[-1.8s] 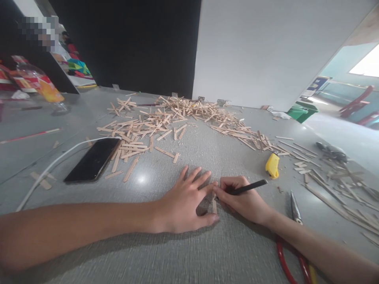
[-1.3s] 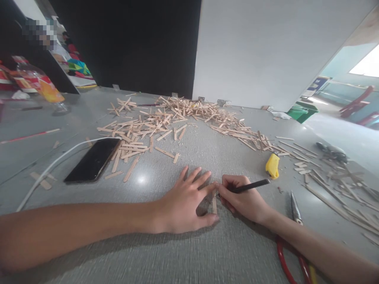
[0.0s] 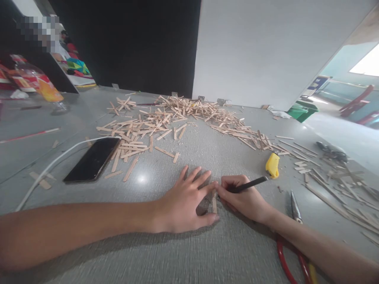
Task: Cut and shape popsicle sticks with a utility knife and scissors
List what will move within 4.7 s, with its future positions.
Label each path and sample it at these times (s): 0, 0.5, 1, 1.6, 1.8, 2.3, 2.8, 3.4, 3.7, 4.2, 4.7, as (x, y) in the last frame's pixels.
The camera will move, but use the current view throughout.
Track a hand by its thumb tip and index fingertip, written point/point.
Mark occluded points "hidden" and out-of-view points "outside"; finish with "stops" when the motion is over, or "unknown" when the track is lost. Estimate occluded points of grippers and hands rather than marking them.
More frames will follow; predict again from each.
black pen: (245, 185) (246, 186) (245, 186) (245, 186) (250, 185) (253, 184) (255, 183) (254, 186) (252, 183) (251, 185) (248, 186)
marked popsicle stick: (214, 202) (214, 202) (214, 202) (214, 204) (214, 205) (220, 204) (226, 212) (221, 208) (217, 208) (213, 200) (213, 199)
right hand: (214, 187)/(229, 200) (213, 187)/(229, 200) (213, 187)/(229, 200) (214, 187)/(229, 201) (214, 186)/(230, 199) (220, 174)/(230, 190) (221, 171)/(229, 186) (218, 176)/(226, 186) (219, 174)/(225, 190) (214, 183)/(225, 190) (213, 185)/(225, 198)

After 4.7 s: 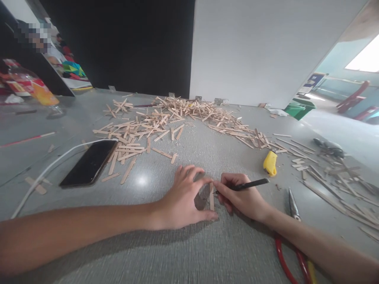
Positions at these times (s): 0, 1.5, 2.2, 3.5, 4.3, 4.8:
left hand: (219, 221)/(215, 184) (223, 231)/(213, 180) (221, 224)/(212, 187) stops

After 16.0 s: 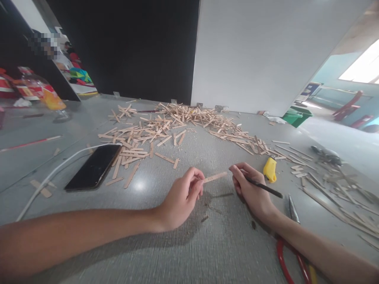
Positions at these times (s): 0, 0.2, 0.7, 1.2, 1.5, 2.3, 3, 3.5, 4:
black pen: (261, 185) (236, 175) (232, 147) stops
marked popsicle stick: (214, 177) (213, 178) (216, 202) (216, 203) (213, 208) (209, 211) (160, 216) stops
yellow utility knife: (270, 170) (270, 170) (270, 170) (268, 166) (255, 174) (240, 172) stops
left hand: (203, 181)/(204, 186) (202, 178)/(205, 181) (205, 193)/(211, 201) (217, 227)/(227, 216) (209, 219)/(223, 213) (194, 205)/(196, 213) (165, 171)/(169, 174) (178, 159)/(175, 161) unknown
right hand: (230, 166)/(230, 173) (227, 173)/(228, 162) (229, 176)/(223, 165) (275, 167)/(265, 166) (264, 174)/(252, 175) (249, 172)/(240, 168) stops

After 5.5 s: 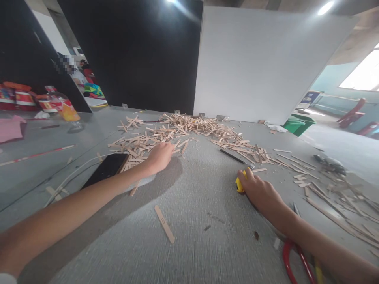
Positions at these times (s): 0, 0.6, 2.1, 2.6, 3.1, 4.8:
left hand: (182, 156)/(181, 151) (189, 166)/(190, 164) (212, 171)/(212, 166) (179, 153)/(178, 149) unknown

